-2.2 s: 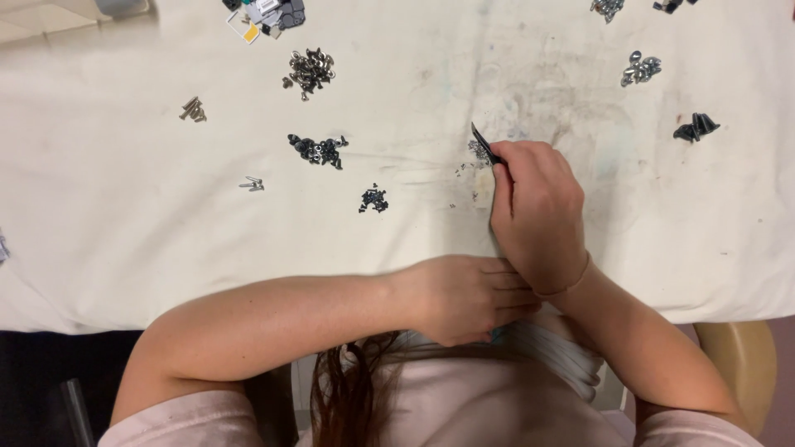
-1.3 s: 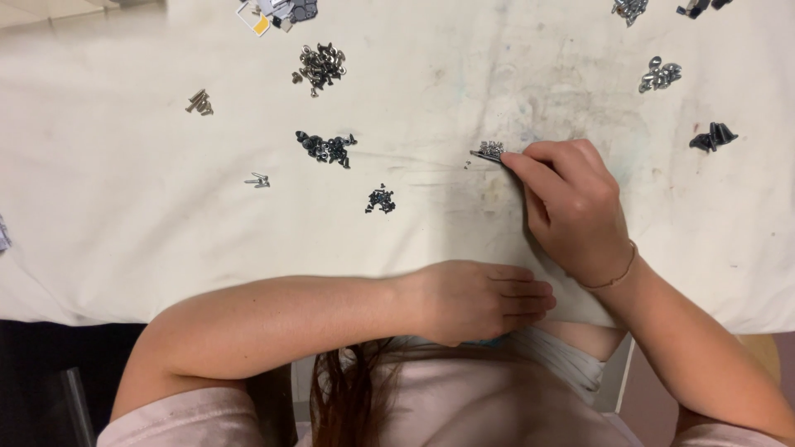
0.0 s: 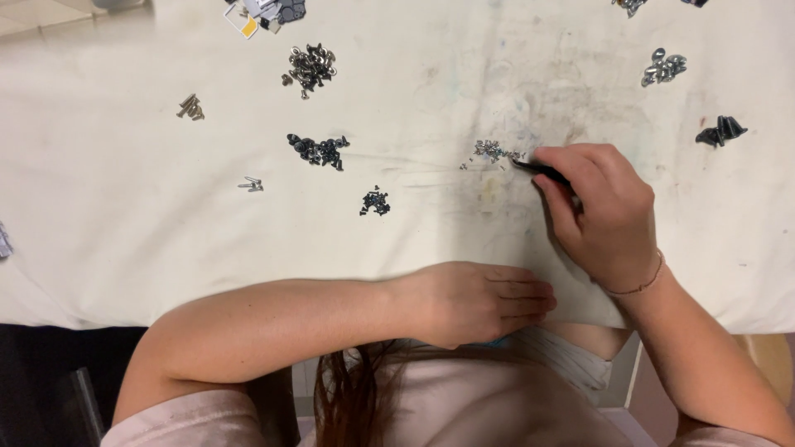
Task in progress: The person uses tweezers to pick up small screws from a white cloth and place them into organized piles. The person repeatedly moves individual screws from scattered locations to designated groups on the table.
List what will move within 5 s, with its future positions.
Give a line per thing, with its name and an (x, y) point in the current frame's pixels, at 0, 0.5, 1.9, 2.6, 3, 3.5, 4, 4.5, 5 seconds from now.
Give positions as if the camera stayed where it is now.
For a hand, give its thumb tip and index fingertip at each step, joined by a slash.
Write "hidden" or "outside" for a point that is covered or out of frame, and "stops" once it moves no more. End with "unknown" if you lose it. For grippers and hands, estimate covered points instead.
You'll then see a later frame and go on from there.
black curved tweezers: (542, 170) (532, 161) (538, 152) (519, 158) (622, 137) stops
bunch of tiny silver screws: (492, 151) (493, 150) (492, 151) (485, 155) (498, 153) (521, 167) (529, 163) (534, 160) (536, 156)
left hand: (505, 327)/(548, 313) (507, 328)/(548, 313) (509, 327)/(550, 314) (521, 323)/(554, 304) (543, 252)/(520, 167) (551, 231)/(516, 149) (556, 257)/(524, 166) (557, 264)/(525, 156) (554, 278)/(527, 166)
right hand: (546, 169)/(540, 155) (553, 165)/(541, 159) (557, 153)/(543, 149) (538, 158)/(530, 152) (625, 134)/(622, 120) (622, 143)/(615, 128) (621, 141)/(615, 130) (613, 142)/(615, 124) (620, 139)/(616, 123)

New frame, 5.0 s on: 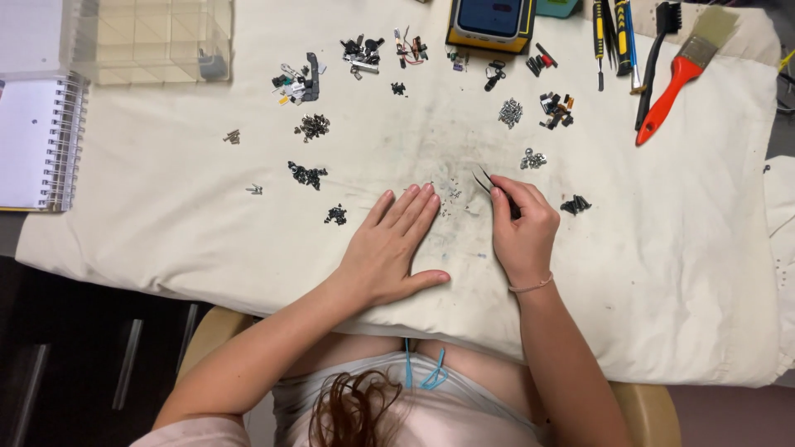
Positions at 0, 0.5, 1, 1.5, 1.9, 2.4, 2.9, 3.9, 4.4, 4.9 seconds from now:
black curved tweezers: (497, 191) (495, 190) (493, 192) (496, 194) (486, 202) (500, 194) (506, 190) (539, 175) (487, 194) (474, 191)
bunch of tiny silver screws: (445, 195) (446, 191) (444, 194) (442, 210) (438, 208) (438, 208) (438, 208) (449, 209) (429, 205) (429, 205)
left hand: (452, 282)/(437, 199) (468, 284)/(463, 203) (464, 290)/(466, 206) (363, 161)/(446, 164) (364, 160)/(447, 166) (419, 221)/(426, 169) (429, 260)/(424, 189) (455, 269)/(453, 187) (469, 323)/(501, 277) (470, 323)/(496, 277)
right hand: (496, 189)/(492, 178) (497, 189)/(492, 180) (496, 190)/(489, 182) (505, 191)/(500, 180) (486, 201)/(482, 186) (502, 196)/(496, 182) (506, 196)/(503, 177) (532, 189)/(551, 166) (483, 193)/(479, 181) (476, 189)/(471, 183)

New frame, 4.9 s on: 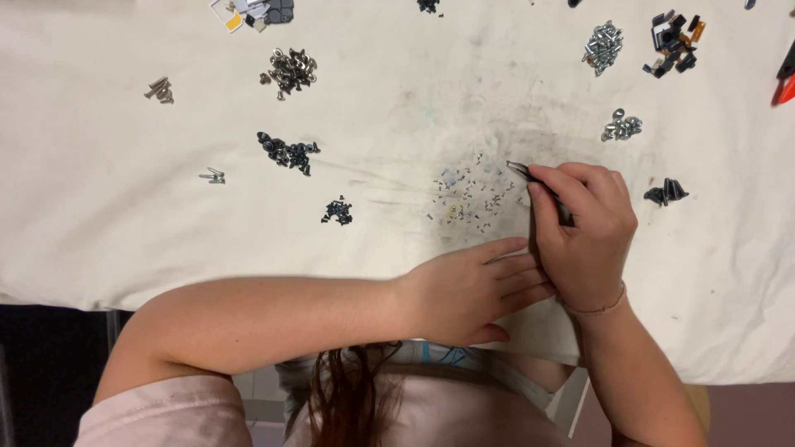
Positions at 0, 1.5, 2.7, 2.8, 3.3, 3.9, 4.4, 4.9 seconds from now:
black curved tweezers: (535, 180) (514, 174) (533, 169) (542, 137) (529, 106) (518, 170) (519, 170) (534, 146)
tiny silver screw: hidden (482, 161) (497, 153) (501, 116) (492, 87) stops
tiny silver screw: hidden hidden hidden hidden hidden (481, 158) (481, 157) (494, 130)
right hand: (538, 177)/(533, 169) (515, 173)/(510, 164) (522, 163)/(519, 155) (532, 135)/(528, 126) (530, 104)/(524, 96) (516, 168)/(510, 159) (515, 165)/(510, 162) (524, 139)/(522, 132)

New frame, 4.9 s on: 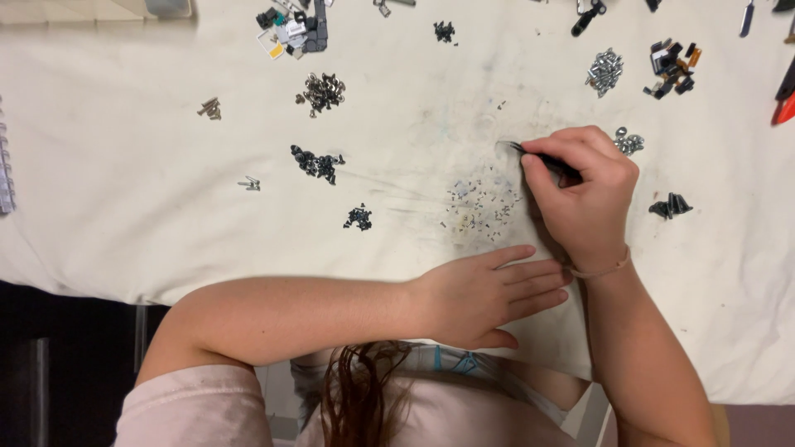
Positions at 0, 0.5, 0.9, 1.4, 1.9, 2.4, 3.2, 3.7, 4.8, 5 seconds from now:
black curved tweezers: (539, 156) (536, 120) (542, 162) (564, 126) (565, 126) (562, 125) (536, 168) (525, 174) (538, 131) (534, 121)
tiny silver screw: (502, 142) (501, 104) (500, 103) (500, 103) (500, 103) (500, 103) (500, 103) (500, 103) (500, 103) hidden
tiny silver screw: hidden hidden hidden hidden hidden hidden hidden (491, 165) (502, 117) (500, 106)
right hand: (530, 151)/(527, 144) (538, 117)/(531, 109) (537, 162)/(538, 148) (564, 126)/(562, 114) (567, 125)/(563, 113) (561, 125)/(559, 115) (530, 167)/(528, 156) (524, 171)/(517, 166) (533, 133)/(528, 126) (533, 120)/(529, 113)

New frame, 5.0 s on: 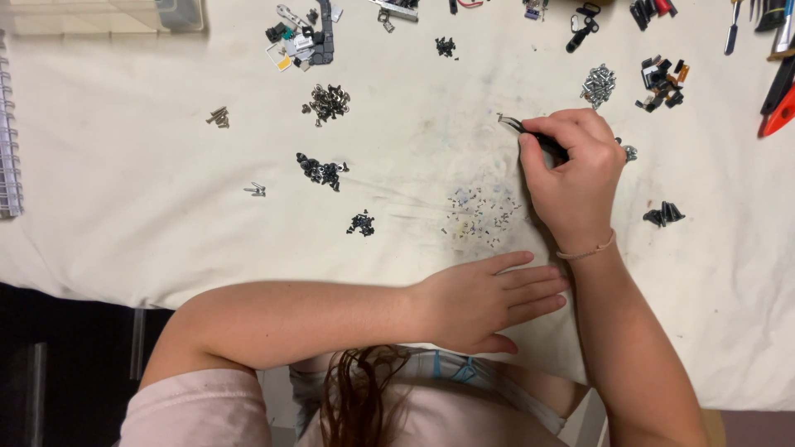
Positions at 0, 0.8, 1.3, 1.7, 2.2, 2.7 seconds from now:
black curved tweezers: (532, 134) (514, 191) (513, 190) (532, 153) (537, 135) (515, 193)
tiny silver screw: hidden (479, 188) (479, 187) (496, 141) (502, 121) (503, 121)
right hand: (531, 132)/(526, 126) (513, 189)/(507, 186) (512, 186)/(506, 186) (528, 151)/(524, 146) (536, 136)/(533, 131) (514, 192)/(507, 187)

